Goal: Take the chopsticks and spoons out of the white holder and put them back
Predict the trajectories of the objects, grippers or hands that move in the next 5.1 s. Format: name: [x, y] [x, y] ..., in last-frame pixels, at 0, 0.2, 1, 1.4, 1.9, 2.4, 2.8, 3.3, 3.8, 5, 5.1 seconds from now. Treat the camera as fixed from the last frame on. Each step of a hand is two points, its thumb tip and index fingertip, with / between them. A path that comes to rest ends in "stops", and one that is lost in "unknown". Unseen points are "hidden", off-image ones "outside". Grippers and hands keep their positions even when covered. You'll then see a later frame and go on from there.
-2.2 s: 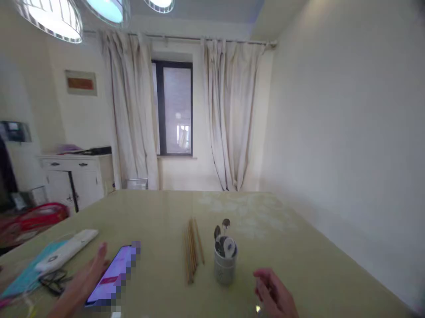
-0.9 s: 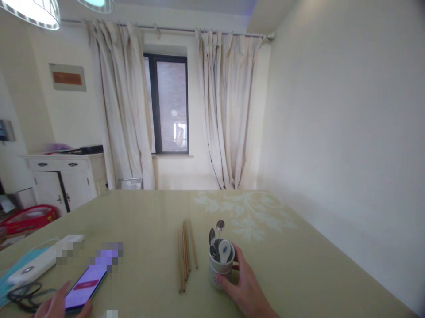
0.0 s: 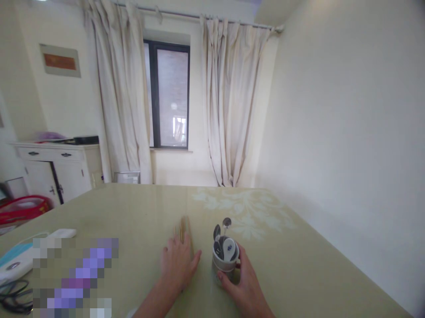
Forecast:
white utensil holder: [225, 264] [225, 262] [222, 264] [219, 268] stops
white ceramic spoon: [228, 252] [228, 252] [228, 252] [228, 252] [228, 252] [228, 252] [228, 252] [228, 252] [228, 252] [223, 243] [206, 225]
shorter metal spoon: [217, 239] [217, 239] [217, 239] [217, 239] [212, 239] [212, 240] [165, 222] [172, 247] [174, 251] hidden hidden
long thin metal spoon: [225, 234] [225, 234] [225, 234] [225, 234] [220, 233] [213, 232] [162, 226] [169, 250] [172, 257] hidden hidden
left hand: [195, 250]/[186, 235] [194, 253]/[189, 243] [177, 246]/[176, 241] [208, 234]/[210, 231] [225, 232]/[225, 240] [215, 214]/[214, 225] [166, 201]/[168, 196] [180, 219]/[176, 222] [180, 222]/[178, 227] [218, 225]/[221, 229] [200, 206]/[202, 208]
right hand: [221, 270]/[230, 242] [222, 270]/[229, 242] [219, 273]/[224, 247] [212, 282]/[217, 252] [210, 289]/[215, 251] [212, 285]/[215, 255] [212, 285]/[217, 255] stops

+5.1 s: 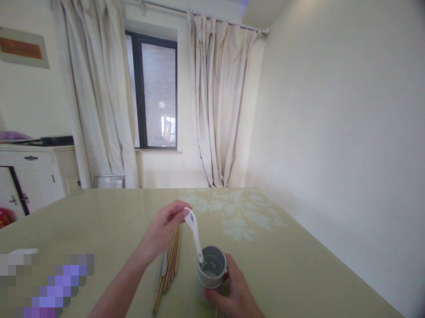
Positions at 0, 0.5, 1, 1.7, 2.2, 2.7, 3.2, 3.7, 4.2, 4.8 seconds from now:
white utensil holder: [211, 276] [211, 270] [211, 269] [211, 270] [210, 270] [211, 269] [211, 270] [211, 267] [211, 266] [211, 271]
white ceramic spoon: [195, 231] [154, 249] hidden hidden [170, 240] [168, 241] [168, 241] [168, 239] [175, 241] [175, 240]
left hand: [189, 211]/[191, 212] [156, 233]/[156, 234] [184, 240]/[178, 227] [186, 257]/[189, 235] [174, 312]/[186, 259] [178, 300]/[183, 266] [177, 300]/[180, 267] [176, 252]/[174, 234] [182, 267]/[182, 243] [190, 226]/[191, 231]
right hand: [206, 293]/[209, 261] [210, 283]/[216, 248] [208, 283]/[215, 248] [209, 285]/[214, 254] [207, 281]/[212, 253] [208, 279]/[212, 253] [209, 280]/[214, 251] [209, 278]/[215, 251] [209, 280]/[215, 249] [218, 222]/[217, 219]

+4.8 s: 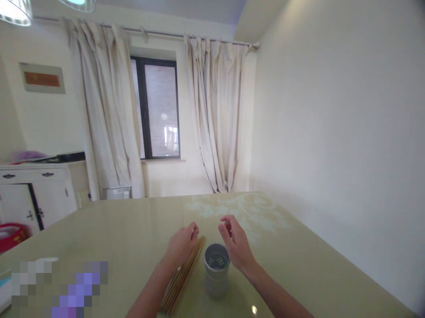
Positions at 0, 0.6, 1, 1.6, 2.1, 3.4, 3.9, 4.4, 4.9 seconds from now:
wooden chopstick: hidden hidden hidden [198, 257] [208, 225] [214, 246] stops
wooden chopstick: hidden hidden hidden hidden hidden [202, 256] [194, 238] [214, 240] [224, 233]
left hand: [196, 232]/[196, 237] [197, 259]/[194, 260] unknown
right hand: [221, 226]/[220, 223] [213, 250]/[214, 251] [217, 249]/[217, 257] [222, 226]/[213, 217] [215, 216]/[211, 212] [212, 228]/[213, 237] [212, 233]/[212, 240] [221, 209]/[219, 216] [222, 213]/[221, 213]

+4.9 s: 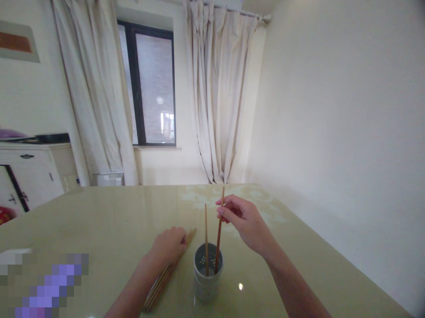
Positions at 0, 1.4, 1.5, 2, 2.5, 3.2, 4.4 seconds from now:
wooden chopstick: [220, 230] [210, 239] stops
wooden chopstick: hidden [186, 250] [188, 252] [200, 235] [221, 231] [213, 238] [212, 239]
left hand: [180, 245]/[183, 246] [185, 251]/[185, 249] [186, 251]/[185, 251] [209, 226]/[206, 232] [179, 242]/[183, 244] [180, 250]/[182, 247] [180, 241]/[182, 242]
right hand: [218, 208]/[217, 207] [207, 227]/[209, 233] [207, 227]/[209, 234] [214, 207]/[208, 210] [219, 211]/[217, 219] [214, 227]/[213, 233] [226, 202]/[226, 211]

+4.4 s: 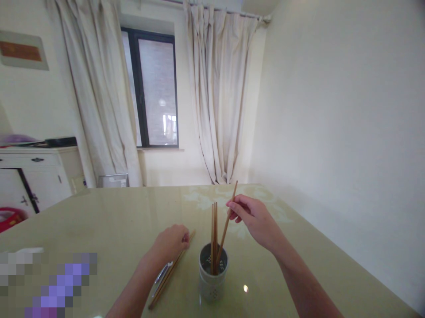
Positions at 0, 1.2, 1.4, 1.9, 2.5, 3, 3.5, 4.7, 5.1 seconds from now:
white ceramic spoon: hidden [170, 260] [170, 260] [170, 260] [170, 260] [170, 260] hidden [173, 252] [173, 254]
wooden chopstick: [226, 224] [218, 239] [218, 239] [218, 239] [218, 239] [218, 239] hidden hidden hidden
wooden chopstick: hidden [203, 231] [219, 218] [224, 232] [220, 238] [221, 239] [221, 239] hidden hidden
wooden chopstick: hidden [169, 273] [169, 273] [169, 273] [176, 265] [199, 233] [223, 225] [222, 235] [222, 235]
left hand: [184, 241]/[186, 242] [211, 222]/[208, 225] [206, 221]/[204, 230] [181, 248]/[183, 246] [180, 252]/[182, 250] [199, 220]/[194, 226] [212, 218]/[208, 228] [172, 247]/[172, 245] [179, 241]/[179, 239]
right hand: [230, 202]/[230, 212] [214, 211]/[209, 213] [228, 200]/[225, 205] [224, 218]/[224, 230] [220, 225]/[222, 234] [223, 208]/[220, 212] [231, 199]/[229, 203] [224, 218]/[224, 225] [224, 217]/[223, 223]

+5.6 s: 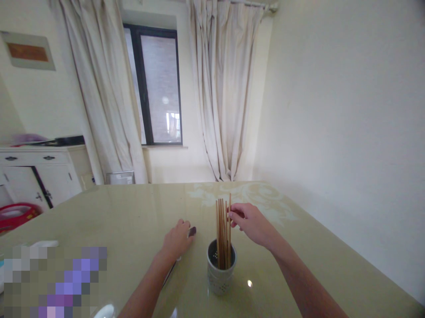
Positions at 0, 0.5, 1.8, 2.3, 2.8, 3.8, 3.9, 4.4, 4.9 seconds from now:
white ceramic spoon: hidden hidden [168, 248] [168, 248] [168, 248] [168, 248] [168, 248] [177, 241] [181, 239]
shorter metal spoon: hidden hidden [193, 242] [223, 234] [219, 239] [218, 247] stops
long thin metal spoon: hidden hidden [174, 268] [174, 268] [174, 268] [177, 261] [178, 262] hidden [232, 231]
left hand: [190, 237]/[190, 231] [191, 237]/[191, 232] [199, 220]/[196, 223] [217, 213]/[214, 213] [189, 238]/[194, 231] [191, 234]/[192, 234] [192, 232]/[192, 233] [217, 212]/[215, 217] [186, 228]/[188, 222]
right hand: [230, 214]/[228, 221] [228, 216]/[229, 224] [233, 206]/[235, 206] [229, 207]/[225, 208] [223, 217]/[220, 221] [221, 228]/[220, 231] [223, 225]/[221, 228] [222, 213]/[219, 214] [235, 207]/[233, 210]

